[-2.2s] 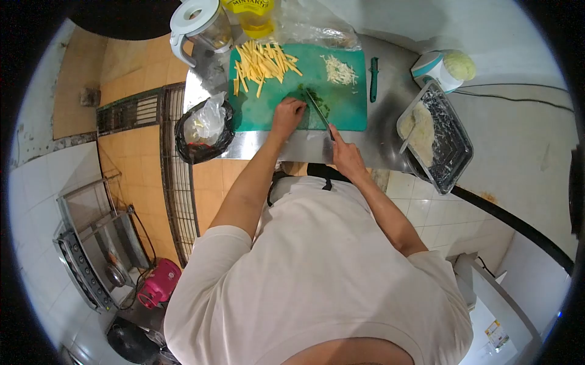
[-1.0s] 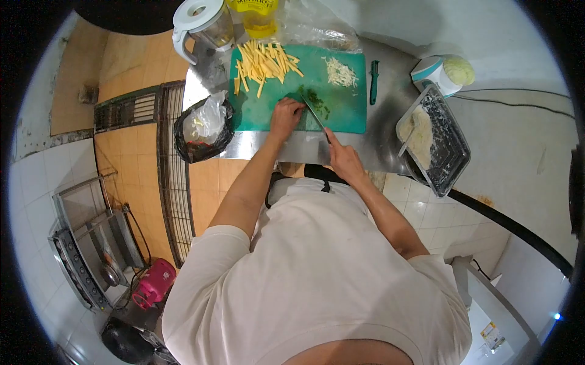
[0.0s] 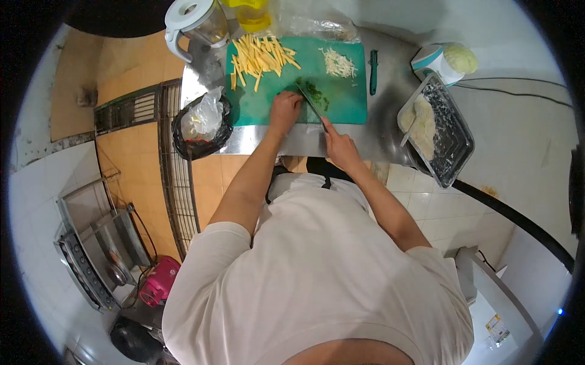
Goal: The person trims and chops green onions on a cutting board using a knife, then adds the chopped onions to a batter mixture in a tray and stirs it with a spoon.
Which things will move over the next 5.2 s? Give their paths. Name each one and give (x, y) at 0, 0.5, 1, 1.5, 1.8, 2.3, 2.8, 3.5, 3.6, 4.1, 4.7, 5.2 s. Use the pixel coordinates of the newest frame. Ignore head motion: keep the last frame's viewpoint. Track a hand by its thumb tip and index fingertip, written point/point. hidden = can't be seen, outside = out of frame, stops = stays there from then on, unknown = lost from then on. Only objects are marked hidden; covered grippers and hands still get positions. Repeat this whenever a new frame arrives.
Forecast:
black-handled kitchen knife: (314, 108) (319, 106) (319, 107) (317, 112) (316, 110) (321, 119) (322, 112) (320, 113) (317, 112) (320, 111) (316, 112) (316, 116)
left hand: (299, 101)/(301, 99) (298, 101)/(300, 99) (299, 103)/(302, 100) (300, 101)/(297, 95) (299, 99)/(296, 95) (300, 99)/(296, 95) (299, 101)/(293, 95) (301, 100)/(294, 95) (300, 100)/(293, 95) (299, 99)/(293, 95) (299, 100)/(293, 95) (293, 99)/(288, 94)
right hand: (327, 136)/(324, 116) (328, 135)/(328, 115) (332, 135)/(330, 113) (333, 140)/(329, 120) (331, 137)/(327, 117) (337, 147)/(335, 127) (337, 137)/(334, 118) (335, 138)/(332, 118) (334, 137)/(331, 119) (334, 138)/(332, 120) (331, 139)/(328, 119) (333, 143)/(330, 124)

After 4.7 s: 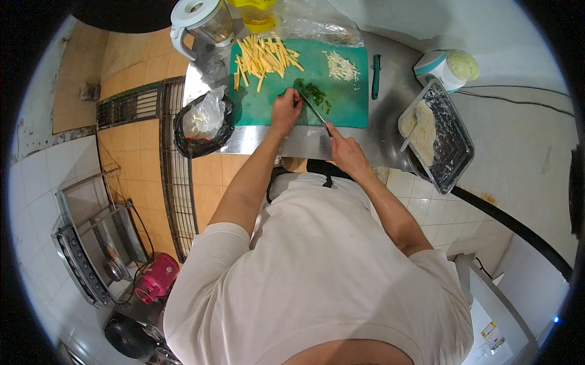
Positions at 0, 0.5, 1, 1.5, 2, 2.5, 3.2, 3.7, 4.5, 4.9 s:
black-handled kitchen knife: (317, 114) (318, 118) (317, 114) (319, 123) (319, 114) (319, 117) (337, 110) (332, 107) (353, 119) (328, 126)
right hand: (331, 141)/(329, 122) (333, 146)/(331, 126) (328, 141)/(327, 122) (331, 150)/(330, 131) (329, 145)/(329, 124) (328, 144)/(328, 126) (342, 139)/(346, 120) (345, 128)/(344, 111) (360, 142)/(361, 144) (334, 147)/(331, 153)

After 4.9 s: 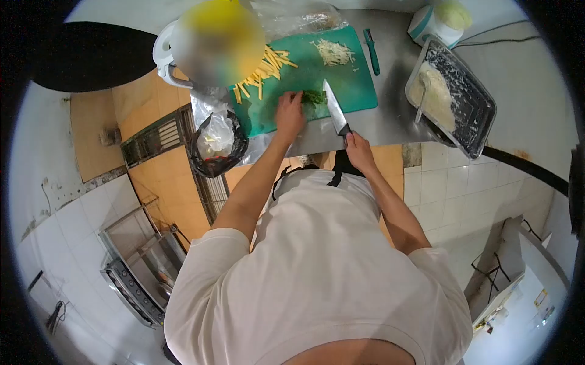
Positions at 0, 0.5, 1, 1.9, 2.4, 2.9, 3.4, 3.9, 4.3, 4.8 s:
black-handled kitchen knife: (337, 114) (324, 114) (325, 116) (332, 117) (332, 114) (333, 113) (359, 121) (458, 125) (465, 119) (426, 110)
bunch of green onions: (314, 98) (313, 97) (310, 94) (316, 92) (317, 93) (316, 88) (346, 88) (445, 97) (432, 97) (432, 97)
left hand: (299, 108)/(299, 92) (304, 99)/(304, 88) (308, 106)/(299, 85) (317, 99)/(309, 93) (304, 98)/(299, 90) (288, 87)/(298, 86) (311, 77)/(334, 87) (392, 94)/(396, 95) (385, 90)/(386, 89) (368, 102)/(364, 97)
right hand: (348, 134)/(348, 141) (335, 132)/(336, 138) (337, 128)/(334, 139) (343, 129)/(343, 138) (348, 128)/(347, 140) (351, 127)/(350, 140) (377, 146)/(368, 159) (465, 154)/(460, 160) (476, 143)/(476, 143) (452, 134)/(449, 141)

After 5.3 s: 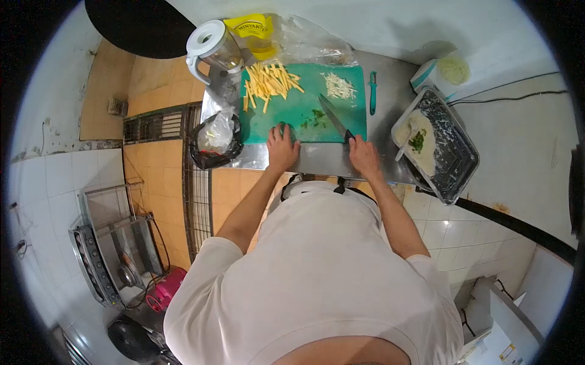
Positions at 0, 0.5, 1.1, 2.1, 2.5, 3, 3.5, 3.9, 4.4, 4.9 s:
black-handled kitchen knife: (337, 123) (327, 123) (326, 119) (336, 125) (344, 136) (322, 137) (319, 140) (327, 130) (334, 130) (335, 129)
left hand: (297, 143)/(286, 125) (290, 148)/(287, 128) (297, 140)/(290, 122) (300, 141)/(294, 122) (314, 142)/(302, 122) (319, 148)/(308, 127) (311, 139)/(304, 122) (304, 139)/(297, 123) (308, 123)/(306, 110) (307, 120)/(305, 107)
right hand: (352, 139)/(357, 143) (343, 137)/(350, 134) (349, 135)/(348, 122) (360, 135)/(357, 128) (360, 156)/(363, 153) (335, 158)/(338, 157) (333, 157)/(333, 158) (343, 148)/(343, 146) (353, 145)/(353, 143) (354, 143)/(354, 141)

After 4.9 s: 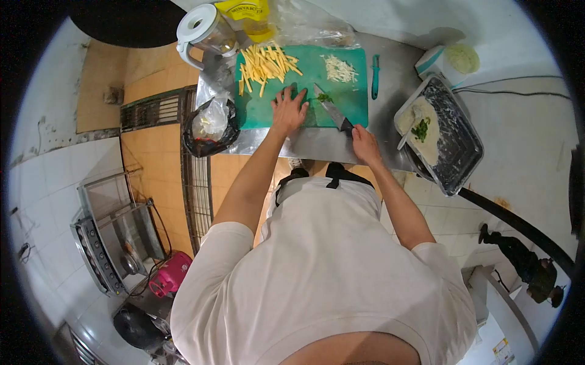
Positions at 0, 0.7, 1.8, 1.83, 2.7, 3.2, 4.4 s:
black-handled kitchen knife: (335, 113) (328, 119) (340, 121) (344, 120) (437, 154) (438, 160) (322, 124)
left hand: (306, 104)/(304, 91) (294, 123)/(293, 111) (291, 108)/(286, 108) (294, 108)/(289, 108) (425, 160)/(437, 141) (424, 153)/(435, 135) (292, 139)/(288, 117)
right hand: (355, 129)/(354, 127) (351, 133)/(351, 130) (361, 141)/(359, 142) (367, 142)/(364, 143) (437, 183)/(438, 180) (448, 189)/(446, 187) (343, 139)/(345, 134)

